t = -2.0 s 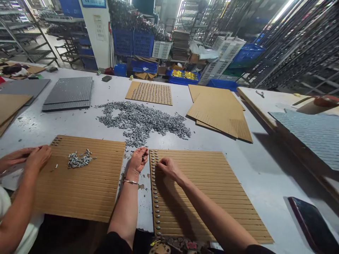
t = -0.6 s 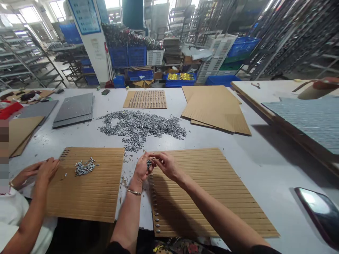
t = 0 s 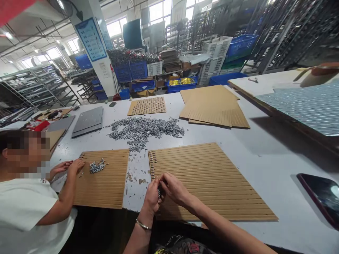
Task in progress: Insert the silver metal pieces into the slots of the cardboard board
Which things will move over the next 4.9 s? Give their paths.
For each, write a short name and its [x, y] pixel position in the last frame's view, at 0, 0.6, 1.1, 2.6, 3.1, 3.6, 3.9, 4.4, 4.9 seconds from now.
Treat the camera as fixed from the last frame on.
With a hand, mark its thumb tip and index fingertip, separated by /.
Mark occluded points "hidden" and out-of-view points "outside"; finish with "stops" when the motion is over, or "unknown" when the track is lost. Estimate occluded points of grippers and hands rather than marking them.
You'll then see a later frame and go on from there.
handful of small silver metal pieces: [160, 192] [153, 182] [142, 169] [144, 170] [153, 182] [155, 187] [153, 184] [146, 179] [147, 182]
left hand: [159, 177]/[162, 183] [157, 173]/[155, 178] [142, 162]/[143, 161] [145, 163]/[146, 163] [154, 170]/[153, 175] [156, 175]/[155, 180] [153, 173]/[153, 177] [146, 170]/[145, 173] [150, 174]/[149, 175]
right hand: [162, 181]/[163, 185] [157, 176]/[156, 178] [160, 165]/[159, 167] [158, 160]/[159, 160] [156, 173]/[156, 176] [159, 179]/[159, 183] [160, 172]/[163, 177] [158, 166]/[160, 169] [157, 170]/[158, 172]

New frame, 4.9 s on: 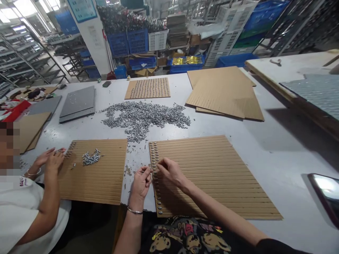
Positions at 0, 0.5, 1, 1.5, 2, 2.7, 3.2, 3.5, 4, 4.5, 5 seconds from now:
handful of small silver metal pieces: [147, 178] [150, 178] [148, 177] [159, 191] [157, 189] [145, 182] [148, 186] [154, 186] [144, 179] [145, 184] [155, 188]
left hand: [151, 169]/[149, 169] [153, 168]/[152, 169] [148, 168]/[151, 169] [156, 173]/[161, 175] [157, 176]/[158, 180] [144, 171]/[144, 172] [150, 176]/[149, 174] [156, 177]/[155, 176] [142, 171]/[143, 174] [148, 176]/[148, 174] [156, 177]/[157, 179]
right hand: [158, 165]/[159, 166] [161, 165]/[162, 169] [160, 161]/[160, 160] [162, 185]/[160, 188] [165, 175]/[161, 175] [159, 165]/[160, 168] [158, 168]/[159, 168] [161, 173]/[161, 175] [160, 168]/[160, 170] [162, 168]/[161, 167] [162, 173]/[162, 176]

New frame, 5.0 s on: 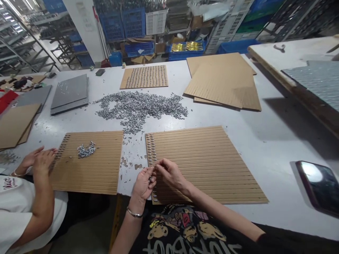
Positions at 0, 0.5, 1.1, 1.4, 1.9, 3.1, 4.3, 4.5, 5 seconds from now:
handful of small silver metal pieces: [150, 179] [140, 179] [150, 185] [149, 183] [137, 179] [139, 180] [136, 184] [139, 184] [149, 192]
left hand: [151, 168]/[152, 170] [141, 169]/[141, 170] [154, 175]/[153, 177] [151, 174]/[151, 173] [138, 169]/[139, 171] [140, 171]/[139, 170] [139, 176]/[138, 173] [141, 176]/[139, 175] [152, 180]/[152, 183]
right hand: [157, 165]/[157, 167] [156, 162]/[156, 163] [157, 174]/[156, 175] [163, 168]/[164, 172] [161, 164]/[163, 168] [157, 162]/[158, 163] [159, 169]/[158, 171] [158, 169]/[157, 170] [156, 179]/[156, 182]

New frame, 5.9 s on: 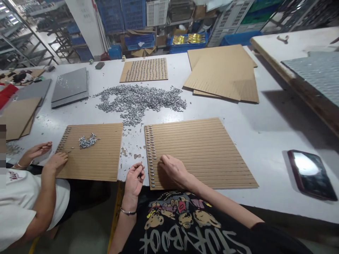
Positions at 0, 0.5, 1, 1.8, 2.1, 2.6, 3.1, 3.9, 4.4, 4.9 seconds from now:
handful of small silver metal pieces: [140, 174] [140, 173] [140, 174] [140, 174] [148, 180] [137, 173] [141, 178] [154, 181] [138, 178] [151, 182]
left hand: [142, 167]/[141, 165] [141, 165]/[140, 167] [141, 165]/[140, 167] [142, 165]/[141, 167] [150, 169]/[150, 173] [136, 165]/[136, 167] [144, 172]/[142, 169] [157, 182]/[155, 172] [140, 175]/[139, 170] [151, 180]/[152, 169]
right hand: [162, 163]/[163, 164] [162, 163]/[161, 165] [161, 162]/[160, 163] [157, 160]/[158, 160] [154, 168]/[155, 170] [158, 164]/[158, 167] [156, 163]/[157, 166] [157, 176]/[157, 178] [157, 167]/[158, 170] [156, 179]/[155, 179]

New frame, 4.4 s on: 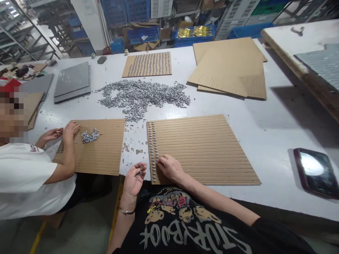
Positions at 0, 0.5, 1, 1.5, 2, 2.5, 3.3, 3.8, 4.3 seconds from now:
handful of small silver metal pieces: [139, 173] [152, 176] [150, 178] [141, 177] [150, 181] [139, 176] [142, 178] [148, 187] [145, 183]
left hand: [141, 170]/[140, 165] [152, 175]/[153, 165] [152, 172]/[151, 170] [142, 168]/[141, 170] [155, 174]/[154, 173] [140, 171]/[139, 169] [144, 172]/[144, 166] [151, 177]/[151, 177] [146, 176]/[146, 175]
right hand: [158, 163]/[159, 165] [157, 174]/[156, 173] [166, 168]/[165, 170] [160, 166]/[160, 165] [158, 173]/[160, 176] [166, 168]/[165, 170] [159, 168]/[162, 170] [161, 175]/[160, 175] [165, 172]/[166, 175]

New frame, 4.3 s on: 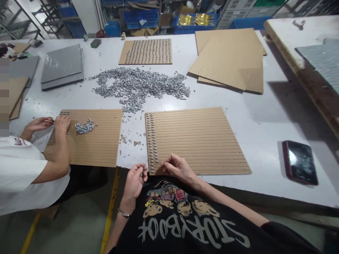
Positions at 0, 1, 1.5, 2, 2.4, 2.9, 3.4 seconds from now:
handful of small silver metal pieces: [142, 174] [141, 176] [149, 181] [141, 177] [148, 175] [153, 182] [146, 188]
left hand: [144, 167]/[144, 167] [142, 168]/[143, 166] [153, 173]/[152, 173] [140, 169]/[141, 167] [140, 169]/[148, 165] [151, 175]/[157, 174] [148, 179]/[147, 177]
right hand: [163, 163]/[164, 166] [157, 167]/[156, 166] [159, 172]/[159, 174] [159, 168]/[160, 170] [157, 175]/[155, 175] [158, 186]/[157, 188] [161, 172]/[161, 174]

